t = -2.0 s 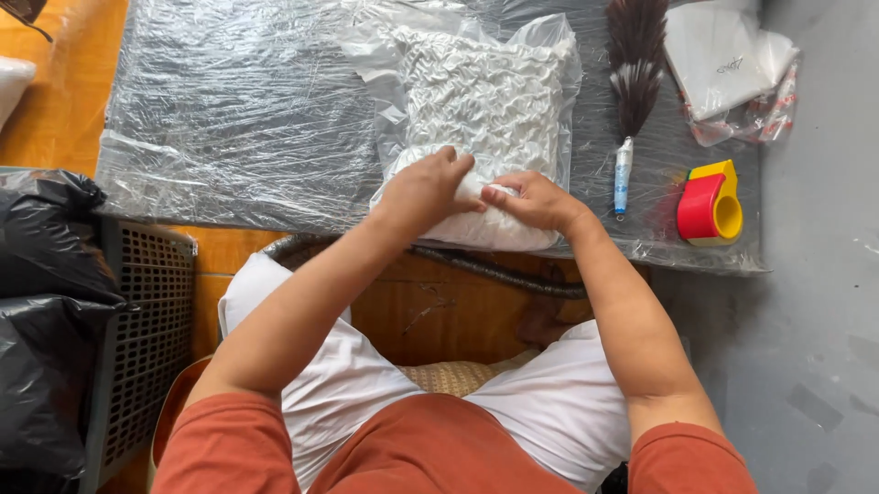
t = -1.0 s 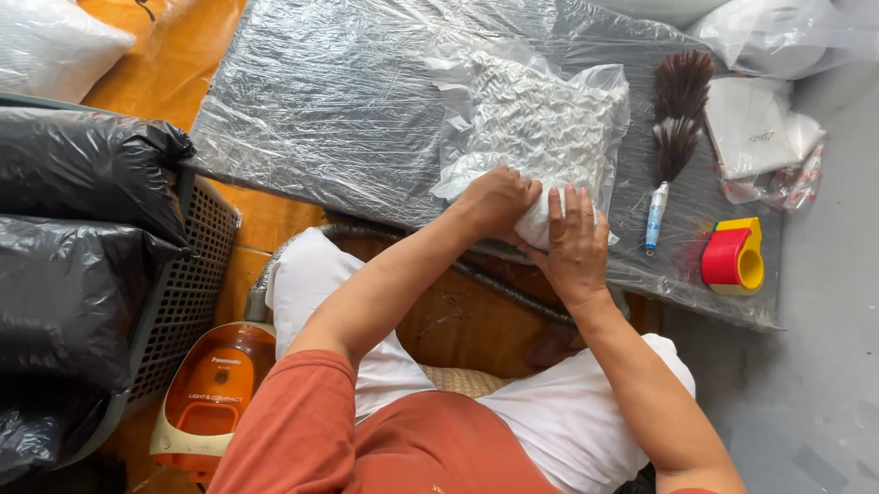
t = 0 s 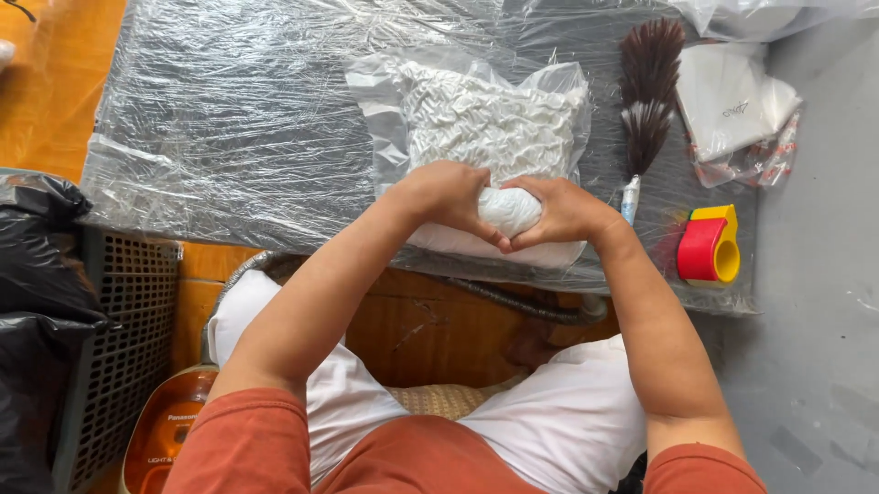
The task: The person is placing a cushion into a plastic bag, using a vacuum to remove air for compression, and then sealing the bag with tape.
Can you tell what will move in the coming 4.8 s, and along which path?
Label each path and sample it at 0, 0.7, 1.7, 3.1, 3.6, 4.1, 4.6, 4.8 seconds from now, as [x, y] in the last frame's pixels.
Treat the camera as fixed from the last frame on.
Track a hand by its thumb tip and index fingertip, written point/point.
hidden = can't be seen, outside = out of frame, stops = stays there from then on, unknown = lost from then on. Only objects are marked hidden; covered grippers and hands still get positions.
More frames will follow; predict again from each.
white cushion in clear plastic bag: [488, 162] [484, 174] [482, 185] [482, 142] [487, 123] [481, 129] [486, 151] [490, 169]
left hand: [507, 251]/[473, 196] [512, 234]/[471, 195] [519, 176]/[466, 187] [500, 91]/[483, 86] [490, 61]/[487, 72] [493, 60]/[477, 88] [531, 154]/[504, 85] [509, 231]/[513, 101]
right hand: [510, 252]/[499, 191] [511, 231]/[513, 171] [493, 240]/[516, 181] [500, 61]/[509, 93] [492, 39]/[523, 83] [489, 46]/[511, 88] [508, 92]/[521, 128] [510, 129]/[526, 145]

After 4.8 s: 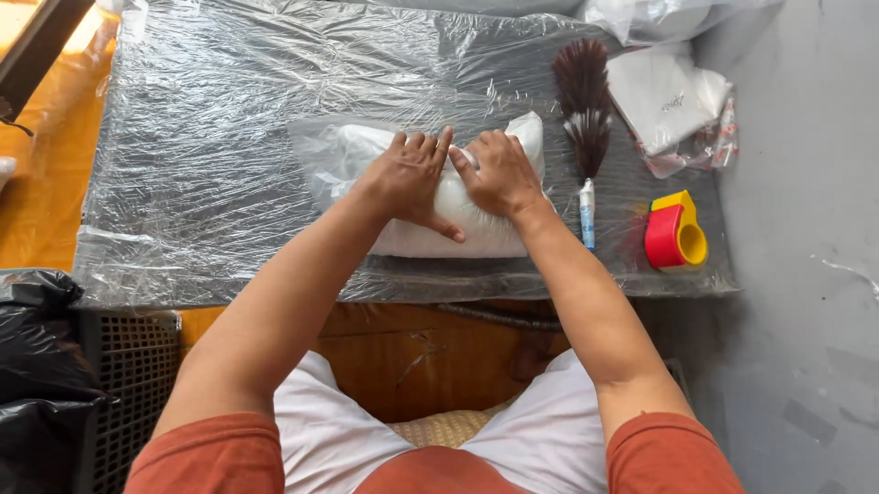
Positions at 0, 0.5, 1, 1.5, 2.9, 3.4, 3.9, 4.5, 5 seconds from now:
white cushion in clear plastic bag: [439, 192] [442, 216] [453, 234] [458, 202] [457, 214] [450, 202] [454, 198] stops
left hand: [465, 244]/[448, 128] [451, 282]/[447, 173] [447, 297]/[454, 204] [461, 252]/[465, 191] [461, 258]/[470, 214] [458, 252]/[466, 187] [456, 245]/[477, 193] stops
right hand: [450, 153]/[471, 166] [440, 216]/[462, 181] [470, 295]/[468, 195] [481, 252]/[473, 186] [470, 246]/[493, 208] [476, 243]/[489, 180] [478, 245]/[496, 176] [485, 257]/[496, 189] [480, 245]/[494, 201]

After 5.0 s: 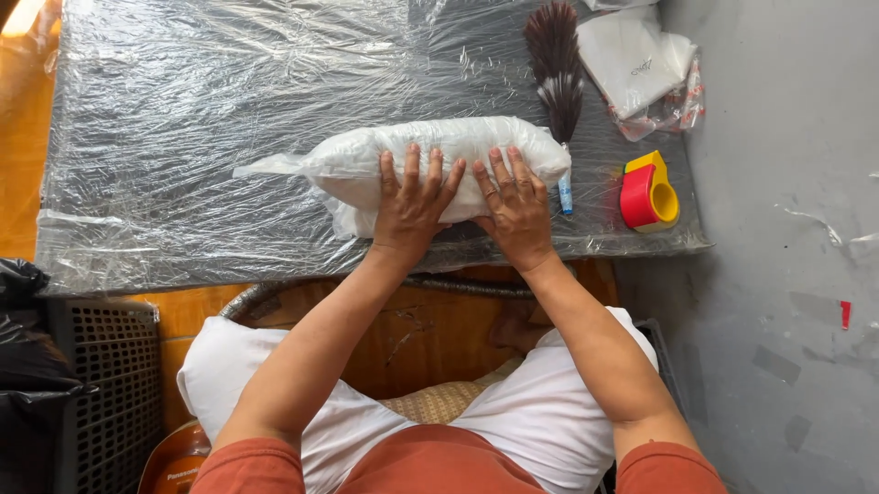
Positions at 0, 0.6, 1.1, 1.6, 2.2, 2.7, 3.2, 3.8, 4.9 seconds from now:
white cushion in clear plastic bag: [437, 167] [438, 171] [439, 167] [439, 172] [437, 179] [416, 183] [411, 186] [425, 180] [439, 172]
red and yellow tape dispenser: [648, 192] [648, 192] [648, 192] [639, 190] [643, 130] [533, 142] [457, 145] [450, 143] [456, 148]
left hand: [437, 223]/[460, 165] [450, 207]/[469, 167] [440, 196]/[465, 172] [432, 195]/[461, 175] [427, 209]/[456, 179] [432, 201]/[452, 179] [429, 201]/[449, 177] [430, 199]/[448, 172] [441, 228]/[429, 154]
right hand: [462, 213]/[473, 167] [464, 210]/[475, 165] [584, 184]/[605, 159] [621, 205]/[642, 209] [708, 110]/[685, 112] [582, 95]/[555, 118] [474, 91]/[474, 114] [445, 95]/[453, 120] [451, 106]/[453, 134]

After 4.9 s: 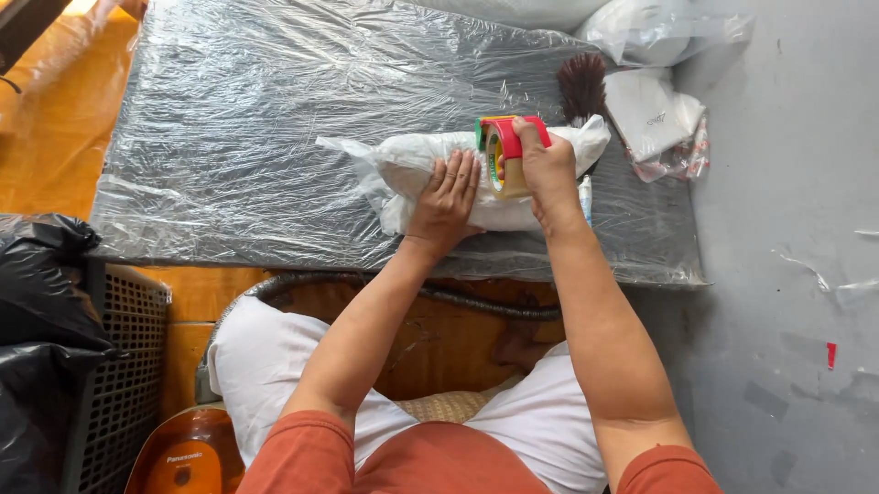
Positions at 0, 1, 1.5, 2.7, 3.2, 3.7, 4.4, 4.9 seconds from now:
white cushion in clear plastic bag: [481, 178] [480, 175] [477, 190] [483, 200] [482, 197] [482, 196] [483, 200] [481, 192]
red and yellow tape dispenser: [512, 155] [530, 255] [515, 317] [500, 290] [524, 313] [660, 224] [652, 235] [652, 235]
left hand: [472, 231]/[477, 161] [480, 216]/[479, 151] [489, 237]/[474, 157] [486, 252]/[477, 175] [479, 249]/[481, 172] [477, 255]/[479, 175] [475, 262]/[474, 186] [483, 245]/[448, 232]
right hand: [516, 117]/[510, 143] [536, 250]/[525, 263] [526, 337]/[515, 324] [506, 282]/[494, 287] [530, 307]/[530, 318] [638, 236]/[657, 237] [473, 183]/[486, 159] [475, 151]/[493, 159]

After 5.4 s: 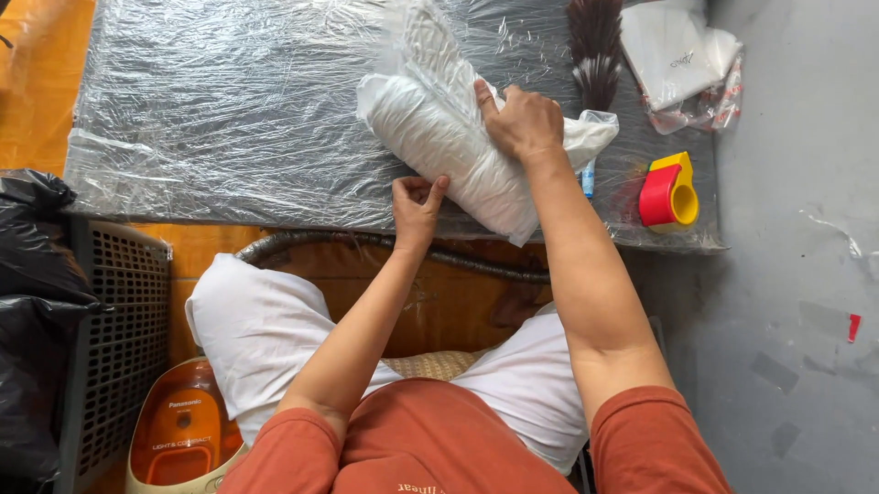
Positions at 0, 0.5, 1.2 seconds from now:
white cushion in clear plastic bag: [464, 137] [444, 145] [443, 156]
left hand: [447, 184]/[425, 184] [396, 145]/[384, 156] [419, 113]/[413, 132]
right hand: [479, 83]/[507, 115] [488, 119]/[492, 155] [650, 247]/[656, 231]

